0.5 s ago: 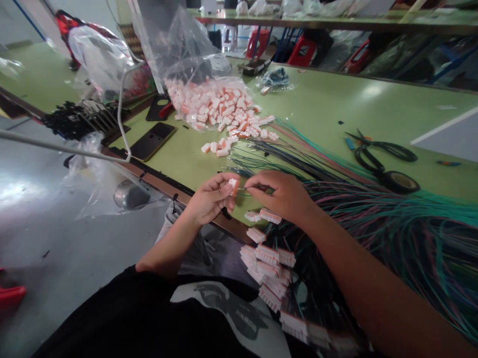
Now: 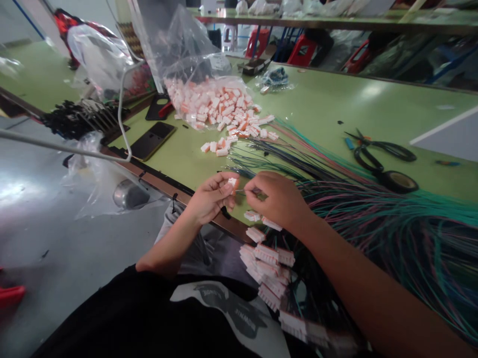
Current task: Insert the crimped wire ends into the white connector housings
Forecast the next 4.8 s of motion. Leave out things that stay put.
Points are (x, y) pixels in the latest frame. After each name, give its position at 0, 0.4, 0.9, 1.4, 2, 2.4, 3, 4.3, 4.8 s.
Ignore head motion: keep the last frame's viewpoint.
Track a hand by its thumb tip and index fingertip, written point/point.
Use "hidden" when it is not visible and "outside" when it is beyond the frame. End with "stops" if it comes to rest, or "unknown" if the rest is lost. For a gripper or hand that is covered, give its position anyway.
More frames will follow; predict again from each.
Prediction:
white connector housing: (232, 182) (233, 182) (235, 184) (234, 184) (234, 186) (236, 193) stops
left hand: (236, 184)/(237, 178) (238, 184)/(237, 179) (242, 185)/(239, 182) (241, 185)/(239, 181) (242, 188)/(239, 182) (240, 199)/(242, 191) stops
right hand: (251, 189)/(250, 196) (251, 188)/(250, 197) (246, 188)/(244, 196) (244, 190)/(244, 196) (244, 193)/(243, 198) (302, 169)/(297, 170) (305, 177)/(300, 180) (319, 176)/(312, 178) (314, 174)/(308, 177)

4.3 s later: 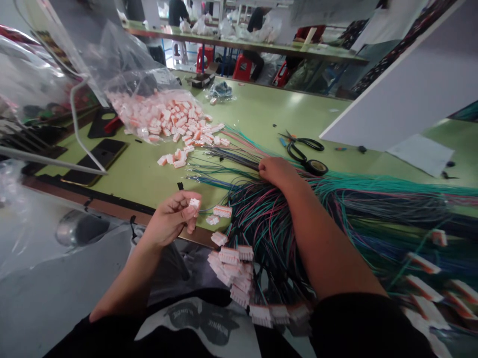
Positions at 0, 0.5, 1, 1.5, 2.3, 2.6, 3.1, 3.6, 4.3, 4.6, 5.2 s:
white connector housing: (194, 203) (194, 202) (190, 194) stops
grey crimped wire: hidden hidden hidden hidden hidden (243, 163) (239, 151) (200, 192) (201, 195) stops
left hand: (198, 205)/(200, 199) (198, 206)/(199, 199) (193, 196)/(195, 189) (193, 196)/(194, 188) (195, 197)/(196, 191) (194, 197)/(196, 190) (194, 194)/(195, 188) (194, 195)/(193, 187) (194, 197)/(192, 189) stops
right hand: (264, 171)/(260, 173) (260, 170)/(257, 173) (260, 162)/(259, 161) (230, 165)/(225, 163) (245, 171)/(243, 174) (249, 163)/(245, 162) (247, 154)/(242, 153) (205, 192)/(202, 192) (206, 193)/(207, 198) (206, 193)/(210, 200) (204, 196)/(207, 202)

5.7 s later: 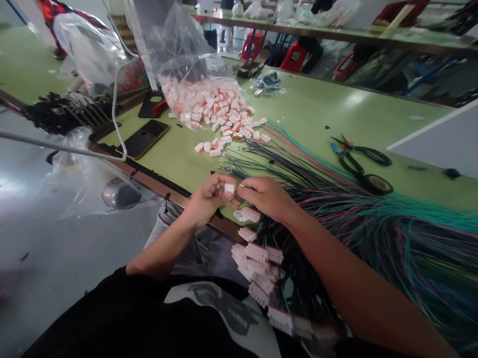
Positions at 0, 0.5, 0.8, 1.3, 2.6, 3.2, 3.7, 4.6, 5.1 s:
yellow-green crimped wire: hidden hidden hidden hidden hidden hidden (310, 170) (244, 182) (242, 187)
right hand: (239, 189)/(243, 199) (239, 191)/(244, 200) (242, 193)/(239, 191) (248, 189)/(248, 193) (247, 191)/(249, 199) (242, 195)/(244, 204) (316, 174)/(313, 180) (253, 183)/(247, 184) (250, 188)/(248, 193)

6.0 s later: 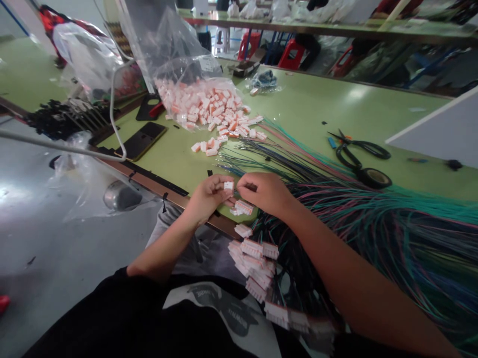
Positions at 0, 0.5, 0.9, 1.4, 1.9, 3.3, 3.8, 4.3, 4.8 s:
white connector housing: (229, 186) (230, 185) (230, 185) (240, 165) (258, 149) (259, 159) (261, 160) (260, 164) (260, 184)
pink crimped wire: hidden hidden hidden hidden (323, 162) (271, 162) (270, 164) (266, 168) (271, 193)
left hand: (240, 191)/(232, 183) (239, 191)/(234, 183) (241, 192)/(235, 183) (246, 171)/(246, 162) (259, 158)/(265, 148) (259, 167)/(267, 157) (263, 167)/(268, 159) (266, 171)/(268, 164) (260, 193)/(268, 187)
right hand: (241, 189)/(242, 195) (247, 176)/(247, 182) (316, 135)/(314, 141) (328, 168)/(324, 168) (338, 163)/(333, 163) (279, 161)/(276, 166) (277, 161)/(274, 168) (268, 165)/(265, 172) (316, 165)/(309, 167)

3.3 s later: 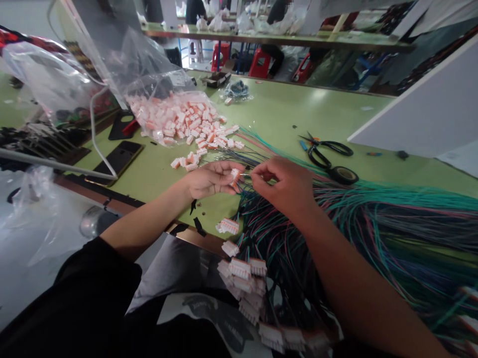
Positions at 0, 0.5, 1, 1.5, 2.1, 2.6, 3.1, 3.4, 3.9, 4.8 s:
white connector housing: (235, 173) (238, 174) (237, 178) (238, 199) (239, 200) (237, 180) (236, 177) stops
pink crimped wire: (246, 175) (247, 177) (243, 180) (250, 207) (252, 208) hidden hidden hidden hidden hidden
dark crimped wire: hidden hidden hidden hidden (276, 166) (274, 118) (252, 170) (249, 178) (249, 179) (245, 176)
left hand: (235, 181)/(242, 170) (239, 181)/(244, 171) (243, 185)/(245, 176) (239, 209)/(247, 201) (239, 209)/(249, 200) (239, 188)/(246, 177) (240, 187)/(242, 176) (238, 186)/(241, 174) (240, 184)/(242, 173) (242, 182)/(241, 173)
right hand: (254, 173)/(252, 178) (252, 173)/(251, 179) (245, 177)/(243, 184) (290, 169)/(285, 170) (282, 168)/(280, 172) (279, 153)/(275, 148) (256, 172)/(252, 174) (255, 178)/(256, 182) (256, 179)/(256, 183) (247, 175)/(249, 183)

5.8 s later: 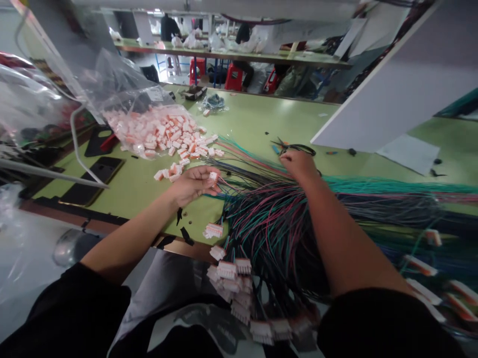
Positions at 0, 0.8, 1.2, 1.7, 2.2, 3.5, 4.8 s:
white connector housing: (214, 176) (215, 176) (215, 180) (214, 178) (214, 178) (215, 177) (214, 152)
green crimped wire: hidden (271, 143) (217, 171) (227, 173) (226, 178) (222, 177) hidden
left hand: (218, 182)/(219, 174) (217, 183)/(219, 174) (216, 186)/(221, 175) (215, 186)/(218, 175) (216, 185)/(219, 174) (219, 184)/(221, 174) (220, 165)/(221, 173)
right hand: (281, 158)/(276, 160) (277, 150)/(276, 144) (222, 173)/(217, 173) (232, 174)/(234, 179) (233, 176)/(235, 180) (225, 178)/(226, 182) (225, 175)/(222, 181)

